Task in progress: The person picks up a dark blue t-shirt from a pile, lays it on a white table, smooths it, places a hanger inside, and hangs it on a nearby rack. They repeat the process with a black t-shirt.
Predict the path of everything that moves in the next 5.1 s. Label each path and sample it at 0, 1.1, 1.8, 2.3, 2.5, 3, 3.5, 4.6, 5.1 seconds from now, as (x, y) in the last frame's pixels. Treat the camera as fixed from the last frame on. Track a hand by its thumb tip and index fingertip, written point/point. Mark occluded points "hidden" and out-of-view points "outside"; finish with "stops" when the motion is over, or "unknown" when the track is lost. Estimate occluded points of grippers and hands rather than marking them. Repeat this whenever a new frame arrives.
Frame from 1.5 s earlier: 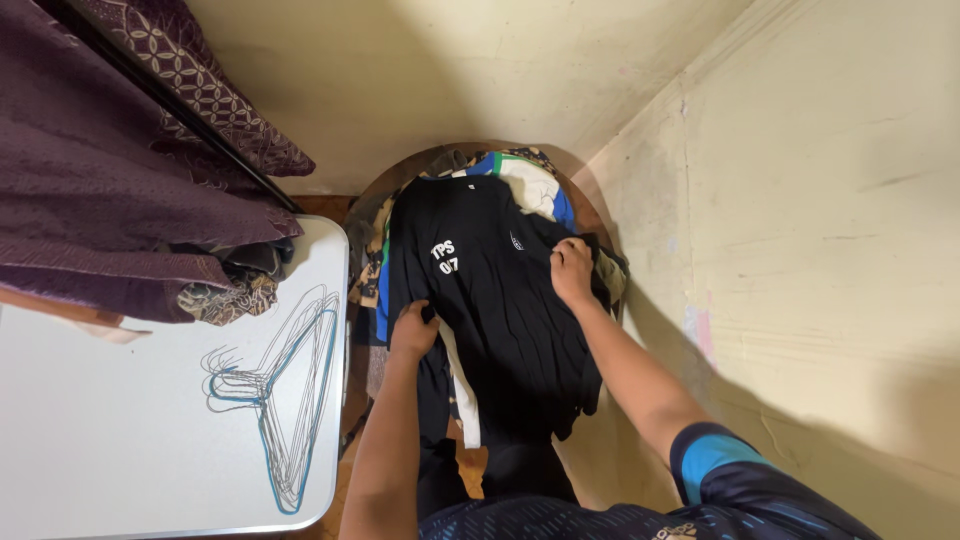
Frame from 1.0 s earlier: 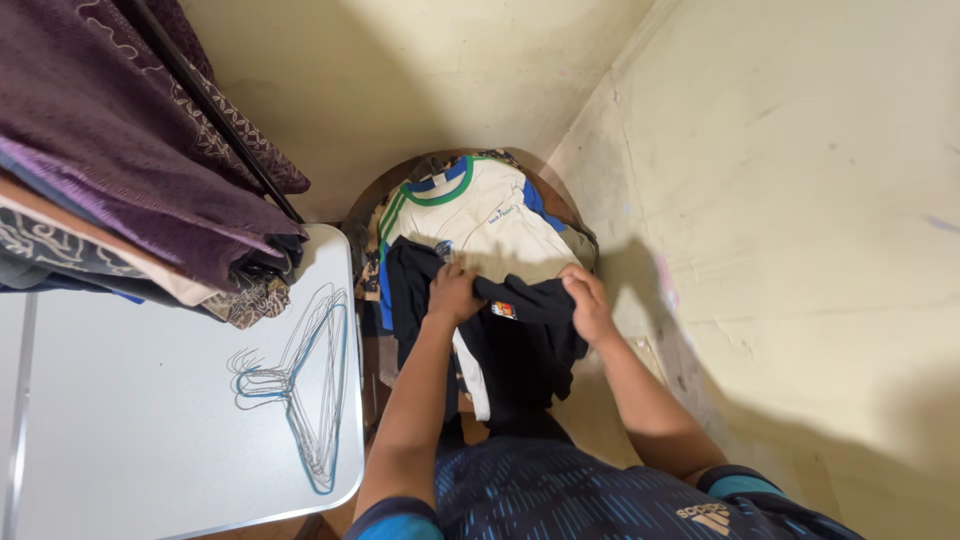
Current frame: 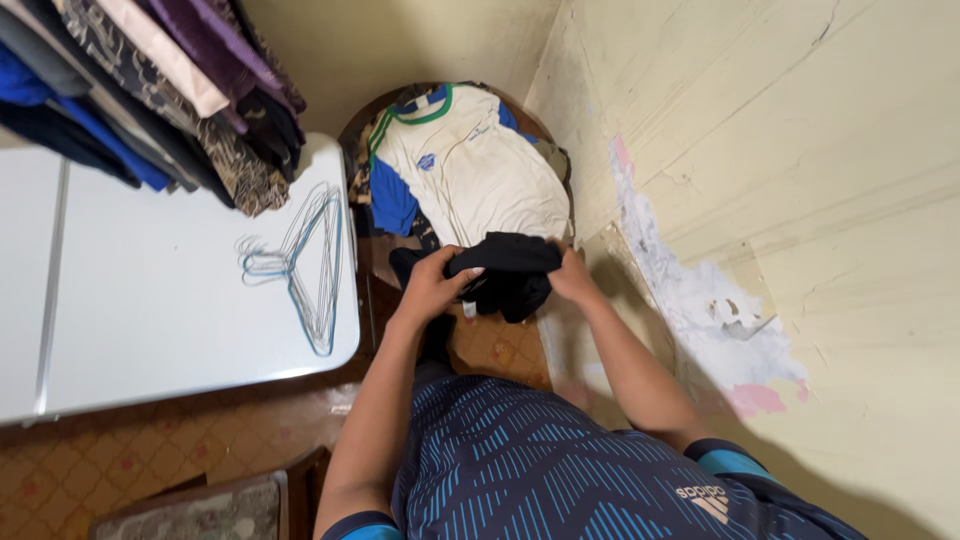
black printed t-shirt: (501, 272) (261, 395) outside outside outside outside outside outside outside
left hand: (479, 273)/(467, 261) (168, 443)/(174, 365) outside outside outside outside outside outside outside
right hand: (544, 256)/(542, 243) (332, 323)/(329, 309) (35, 316)/(11, 326) outside outside (45, 257)/(48, 250) outside outside outside

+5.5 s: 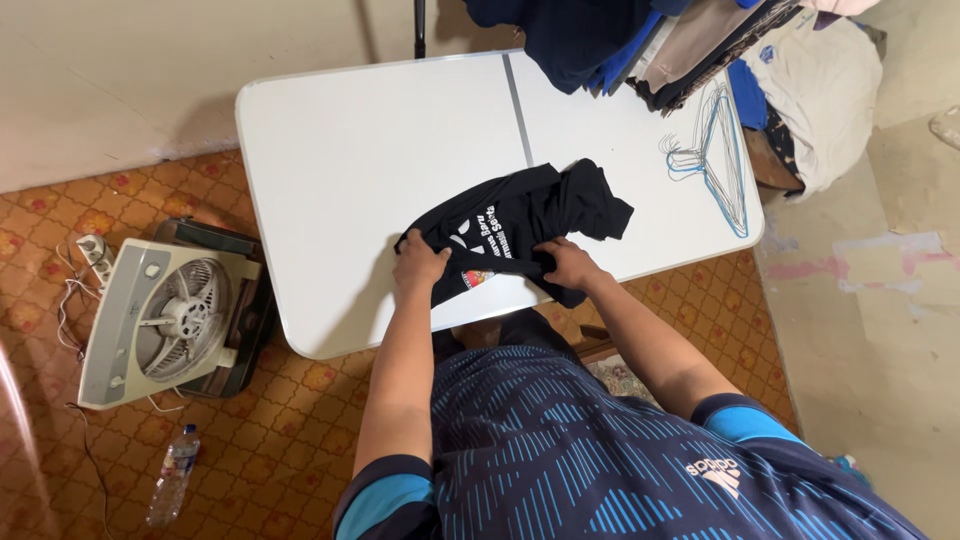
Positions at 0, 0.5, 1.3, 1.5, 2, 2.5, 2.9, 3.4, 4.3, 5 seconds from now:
black printed t-shirt: (507, 228) (511, 228) (489, 237) (491, 238) (516, 261) (536, 265) (543, 279) (567, 300) (472, 383) (514, 262)
left hand: (445, 254)/(416, 233) (418, 241)/(418, 226) (398, 237)/(380, 225) (370, 236)/(362, 226) (486, 265)/(476, 245) (478, 251)/(504, 230) (463, 246)/(474, 213) (475, 298)/(458, 281) (314, 398)/(303, 386) (308, 185)/(316, 174)
right hand: (548, 279)/(537, 248) (553, 223)/(561, 225) (522, 253)/(529, 243) (553, 234)/(562, 226) (561, 247)/(567, 225) (618, 232)/(637, 248) (628, 268)/(650, 258) (651, 281)/(678, 261) (642, 337)/(656, 340) (688, 183)/(699, 170)

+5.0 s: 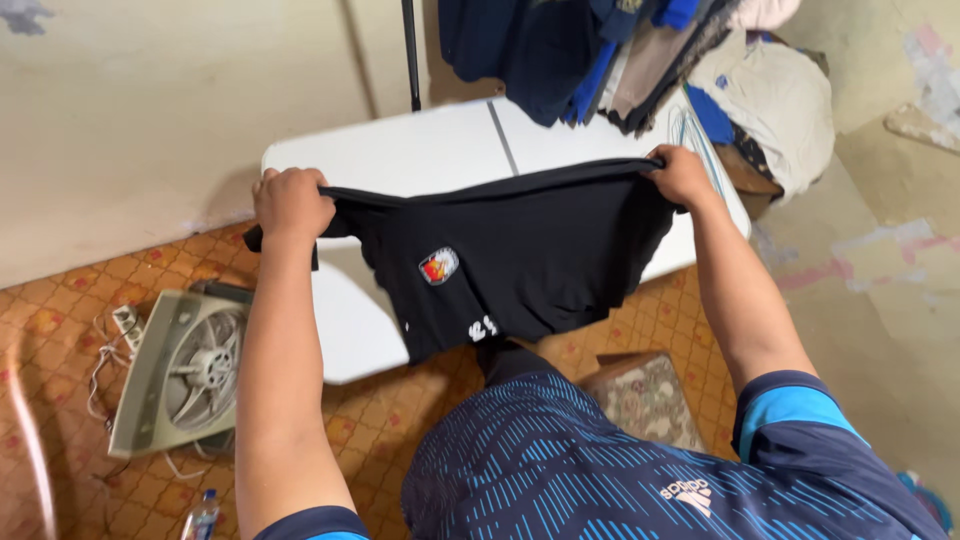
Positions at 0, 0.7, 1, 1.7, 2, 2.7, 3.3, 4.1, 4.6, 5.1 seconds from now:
black printed t-shirt: (502, 255) (510, 202) (511, 208) (488, 200) (485, 203) (477, 200) (508, 216) (524, 208) (531, 207) (548, 223)
left hand: (317, 200)/(323, 191) (408, 173)/(398, 163) (434, 197)/(405, 186) (389, 209)/(361, 209) (388, 220)/(379, 222) (420, 299)/(397, 293) (465, 285)/(461, 274) (559, 277)/(531, 258) (559, 273)/(529, 250) (565, 294)/(540, 267)
right hand: (644, 172)/(652, 161) (569, 147)/(566, 130) (540, 170)/(545, 145) (517, 169)/(524, 146) (497, 212)/(504, 184) (516, 247)/(524, 222) (618, 269)/(631, 250) (642, 257)/(648, 256) (652, 242)/(657, 238) (678, 250)/(681, 244)

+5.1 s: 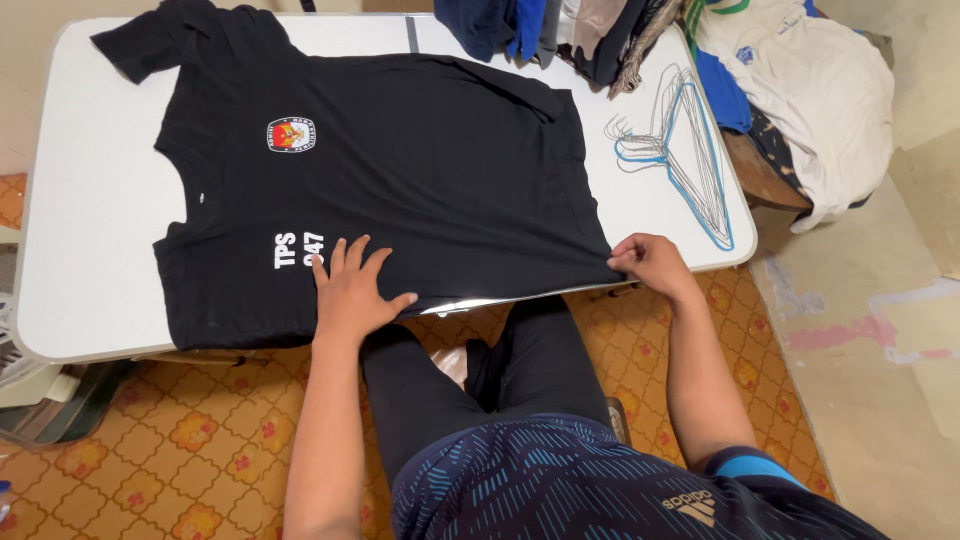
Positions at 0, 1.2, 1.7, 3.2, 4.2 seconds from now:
black printed t-shirt: (382, 180) (400, 165) (395, 181) (418, 168) (413, 176)
silver wire hanger: hidden hidden hidden (721, 155) (708, 177)
left hand: (412, 297)/(384, 252) (504, 170)/(493, 130) (499, 174)/(490, 140) (665, 149)/(653, 162) (623, 203)/(598, 202)
right hand: (612, 262)/(618, 255) (563, 49)/(571, 40) (571, 166)/(576, 140) (739, 215)/(740, 211) (702, 233)/(734, 207)

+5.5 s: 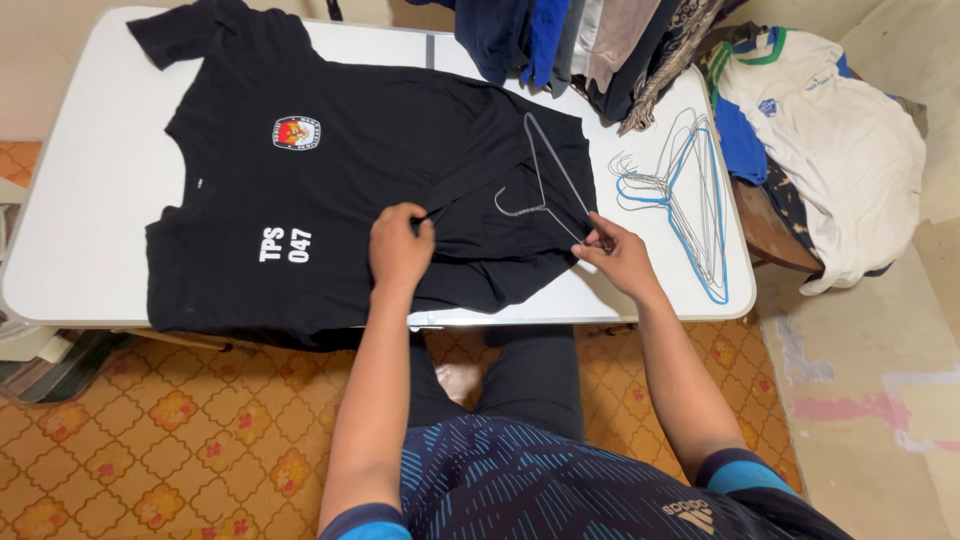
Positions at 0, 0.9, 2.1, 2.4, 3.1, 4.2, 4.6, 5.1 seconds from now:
black printed t-shirt: (375, 187) (355, 197) (350, 201) (344, 196) (402, 193) stops
silver wire hanger: (558, 195) (534, 218) (490, 192) (489, 197) (550, 213) (512, 204) (519, 205) (496, 205)
left hand: (427, 222)/(418, 212) (440, 128)/(439, 131) (403, 216)/(388, 206) (378, 184)/(380, 174) (490, 217)/(478, 178) (498, 187)/(472, 160) (467, 220)/(463, 202) (450, 221)/(450, 197)
right hand: (576, 251)/(591, 216) (592, 257)/(577, 221) (513, 232)/(522, 188) (505, 242)/(520, 200) (566, 260)/(585, 220) (542, 256)/(557, 210) (542, 256)/(559, 214) (513, 253)/(534, 212)

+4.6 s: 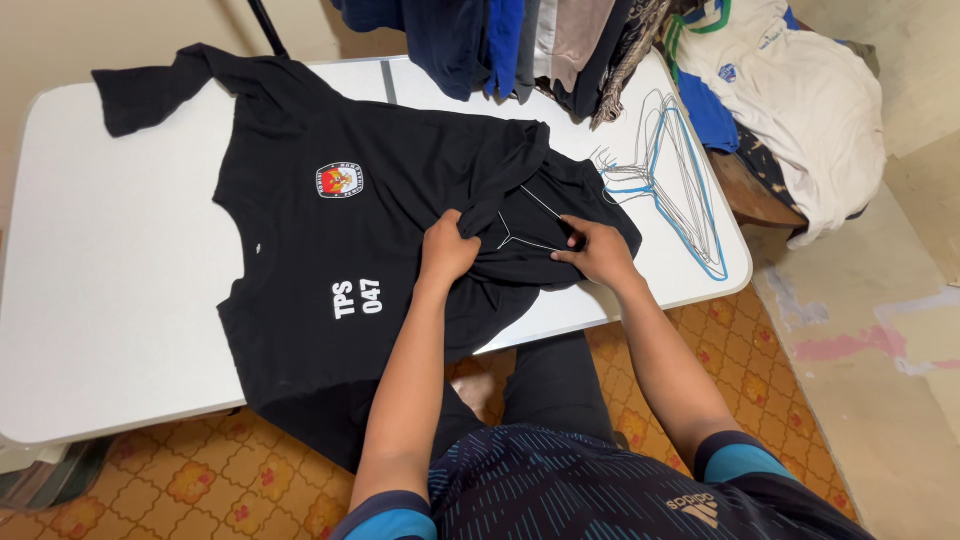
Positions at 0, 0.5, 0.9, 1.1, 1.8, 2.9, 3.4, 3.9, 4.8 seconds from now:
black printed t-shirt: (405, 225) (401, 224) (395, 217) (397, 216) (420, 228) (431, 243) (427, 229) stops
silver wire hanger: (521, 214) (498, 219) (473, 211) (479, 210) (518, 239) (493, 241) (477, 225) (491, 219) (485, 228)
left hand: (472, 240)/(464, 221) (457, 245)/(453, 220) (432, 238)/(423, 216) (423, 243)/(403, 227) (447, 240)/(450, 232) (482, 158)/(479, 148) (471, 264)/(428, 219) (432, 267)/(417, 234) (416, 270)/(408, 255)
right hand: (553, 261)/(562, 217) (524, 265)/(536, 219) (501, 267)/(511, 217) (511, 266)/(522, 220) (562, 290)/(561, 245) (561, 280)/(542, 230) (529, 255)/(513, 208) (536, 258)/(532, 210) (519, 275)/(523, 227)

